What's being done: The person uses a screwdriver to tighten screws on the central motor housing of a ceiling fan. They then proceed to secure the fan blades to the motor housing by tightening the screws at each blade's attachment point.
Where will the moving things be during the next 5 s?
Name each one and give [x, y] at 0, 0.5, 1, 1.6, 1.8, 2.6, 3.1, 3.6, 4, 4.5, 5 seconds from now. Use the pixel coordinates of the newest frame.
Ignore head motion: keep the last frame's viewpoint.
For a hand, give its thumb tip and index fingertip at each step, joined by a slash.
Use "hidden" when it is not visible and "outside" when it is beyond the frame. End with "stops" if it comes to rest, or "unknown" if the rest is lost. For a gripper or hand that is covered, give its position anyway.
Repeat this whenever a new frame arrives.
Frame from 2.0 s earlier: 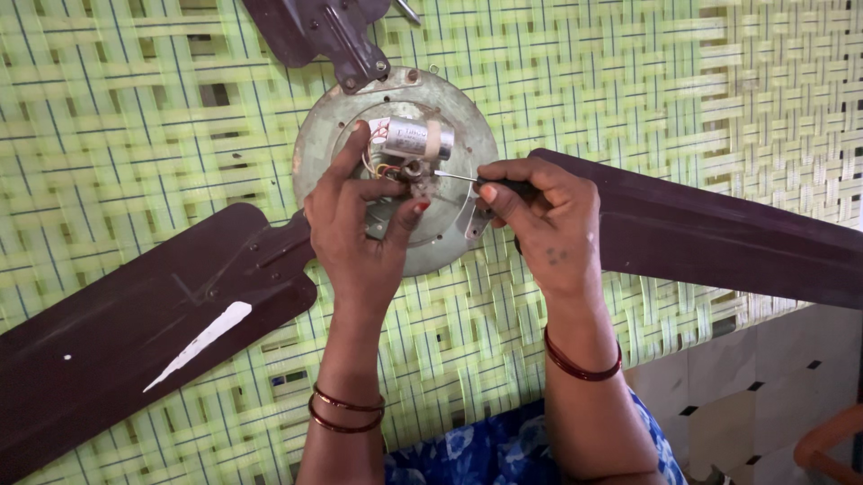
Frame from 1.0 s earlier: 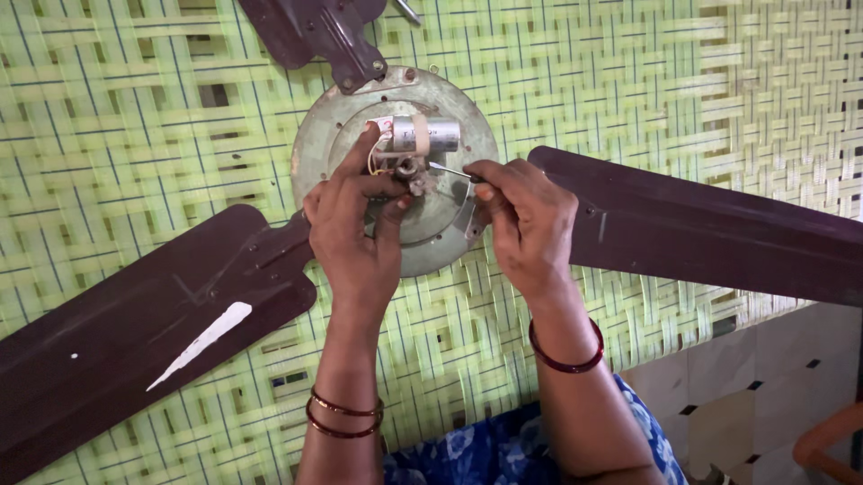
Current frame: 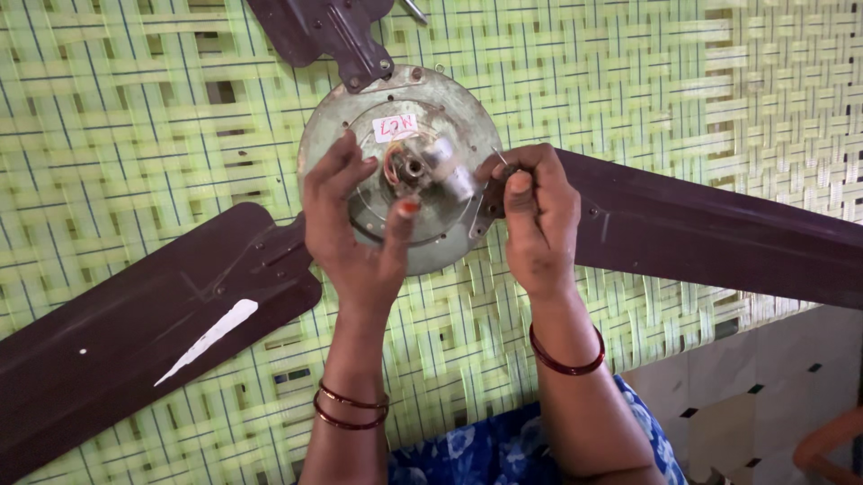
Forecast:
black-handled screwdriver: [507, 164] [493, 175] [476, 218] [460, 228] [462, 227] [486, 195] [488, 190] [501, 160] [493, 170] [489, 172] [485, 172]
silver cylindrical capacitor: [450, 168] [396, 204] [403, 206] [402, 207] [409, 208] [427, 203] [447, 170] [418, 133] [415, 134] [415, 135] [422, 133]
left hand: [411, 193]/[369, 164] [429, 201]/[394, 170] [421, 229]/[404, 187] [419, 226]/[403, 188] [419, 223]/[406, 190] [401, 226]/[396, 199] [401, 213]/[367, 176] [419, 199]/[402, 148] [409, 185]/[363, 136] [423, 202]/[374, 141] [410, 190]/[387, 149]
right hand: [520, 176]/[499, 173] [490, 176]/[481, 167] [450, 205]/[445, 188] [462, 211]/[445, 193] [471, 209]/[454, 195] [448, 211]/[471, 181] [443, 207]/[473, 170] [506, 170]/[508, 154] [504, 168]/[502, 162] [504, 171]/[496, 167] [501, 167]/[487, 167]

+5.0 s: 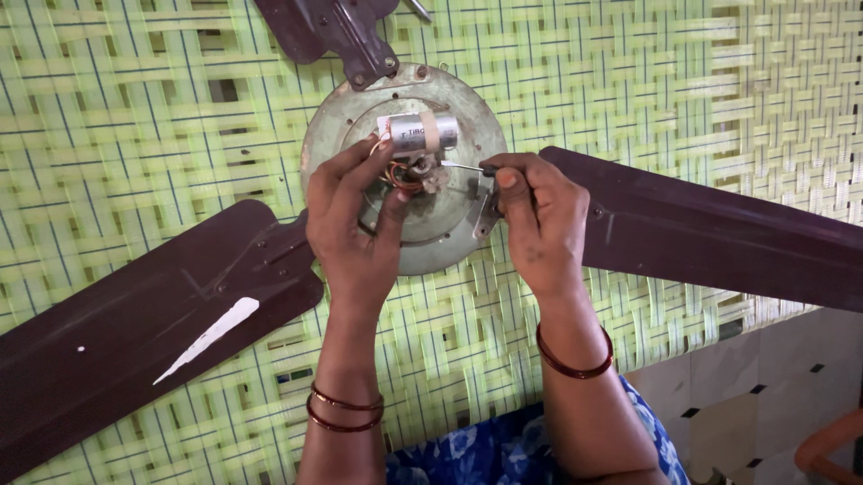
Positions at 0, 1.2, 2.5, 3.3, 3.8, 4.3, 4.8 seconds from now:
black-handled screwdriver: [487, 171] [490, 174] [486, 196] [483, 194] stops
silver cylindrical capacitor: [423, 132] [430, 134] [446, 141] [447, 144] [449, 146] stops
left hand: [411, 190]/[388, 148] [431, 205]/[403, 158] [442, 204]/[410, 152] [441, 204]/[409, 148] [441, 199]/[412, 150] [435, 203]/[407, 155] [438, 201]/[403, 149]
right hand: [502, 167]/[489, 166] [495, 173]/[490, 158] [475, 201]/[477, 191] [478, 200]/[479, 192] [472, 195]/[480, 185] [470, 198]/[478, 190] [470, 197]/[481, 193]

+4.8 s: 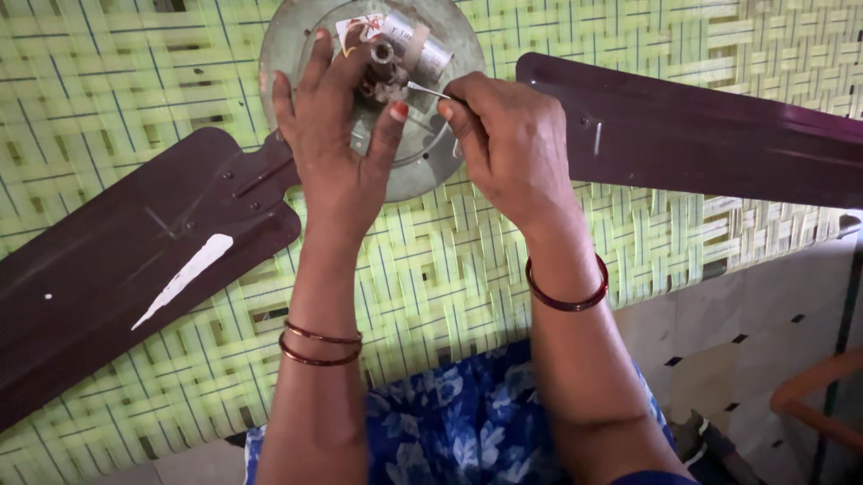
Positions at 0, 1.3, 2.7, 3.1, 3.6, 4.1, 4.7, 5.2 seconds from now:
black-handled screwdriver: [450, 98] [443, 112] [447, 111] [479, 91] [439, 128] [513, 107] [534, 71] [526, 45]
silver cylindrical capacitor: [417, 46] [429, 47] [429, 49] [436, 52] [411, 97] [399, 103] [397, 109] [413, 104]
left hand: [405, 107]/[365, 47] [408, 105]/[376, 46] [405, 99]/[379, 42] [395, 98]/[342, 21] [396, 114]/[348, 30] [422, 114]/[344, 21] [417, 114]/[342, 23] [464, 137]/[340, 32]
right hand: [440, 100]/[453, 99] [444, 113]/[445, 118] [459, 122]/[457, 134] [448, 84]/[455, 75] [397, 145]/[428, 146] [529, 124]/[498, 70] [545, 72]/[549, 80] [529, 69]/[527, 38]

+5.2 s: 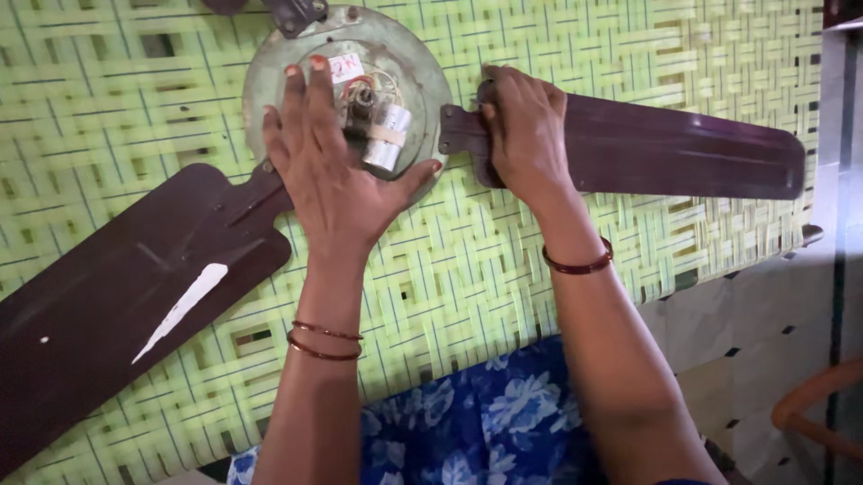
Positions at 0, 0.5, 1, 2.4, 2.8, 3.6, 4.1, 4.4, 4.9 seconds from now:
black-handled screwdriver: [488, 81] [463, 125] [462, 127] [466, 154] [470, 153] [463, 146] [463, 146] [466, 150] [447, 155]
left hand: [436, 161]/[320, 74] [425, 146]/[331, 89] [423, 141]/[327, 92] [418, 136]/[320, 91] [419, 138]/[320, 90] [417, 136]/[317, 89] [390, 129]/[320, 88] stops
right hand: [493, 101]/[488, 75] [471, 128]/[475, 122] [466, 131]/[472, 126] [447, 155]/[459, 150] [451, 155]/[457, 157] [471, 138]/[461, 134] [464, 150]/[470, 136] [463, 157]/[471, 142] [444, 169]/[443, 160]

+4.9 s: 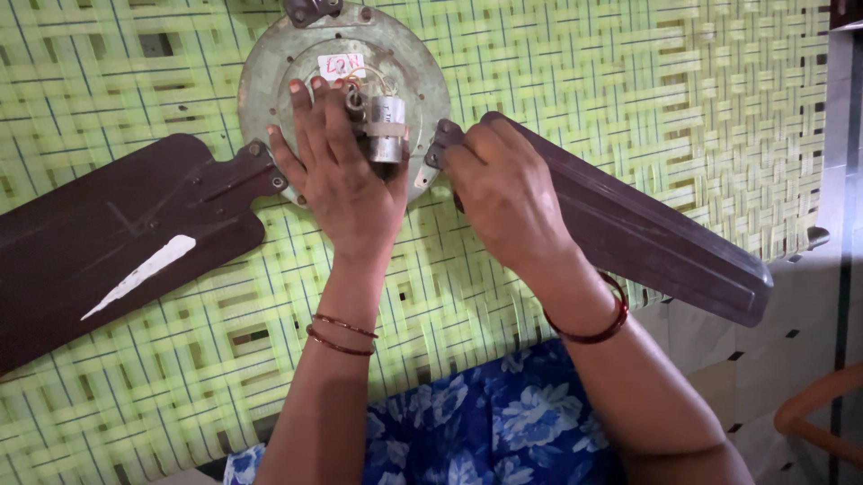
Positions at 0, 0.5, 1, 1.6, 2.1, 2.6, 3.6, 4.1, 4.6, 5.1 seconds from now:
black-handled screwdriver: [456, 159] [471, 151] [466, 154] [455, 160] [454, 156] [484, 139] [441, 155] [435, 155] [499, 103] [459, 100]
right hand: [453, 172]/[452, 163] [452, 156]/[457, 146] [441, 148]/[458, 149] [461, 164]/[454, 156] [445, 155]/[460, 156] [484, 132]/[482, 136] [454, 179]/[436, 159] [432, 172]/[436, 160] [508, 110]/[495, 103] [440, 139]/[454, 103]

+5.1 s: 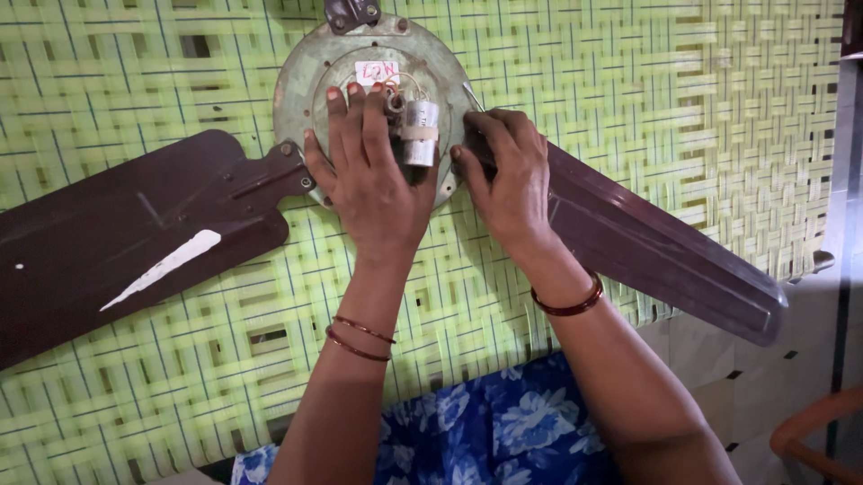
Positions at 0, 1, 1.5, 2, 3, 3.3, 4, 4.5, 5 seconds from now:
black-handled screwdriver: [480, 110] [481, 134] [508, 124] [509, 138] [508, 127] [513, 126] [511, 130] [513, 129] [502, 136]
left hand: [439, 142]/[373, 93] [445, 142]/[370, 83] [457, 164]/[367, 96] stops
right hand: [459, 148]/[474, 113] [461, 153]/[479, 109] [507, 126]/[505, 117] [502, 134]/[501, 134] [493, 126]/[507, 118] [513, 115]/[518, 116] [512, 118]/[515, 122] [510, 115]/[516, 122] [485, 134]/[486, 127]

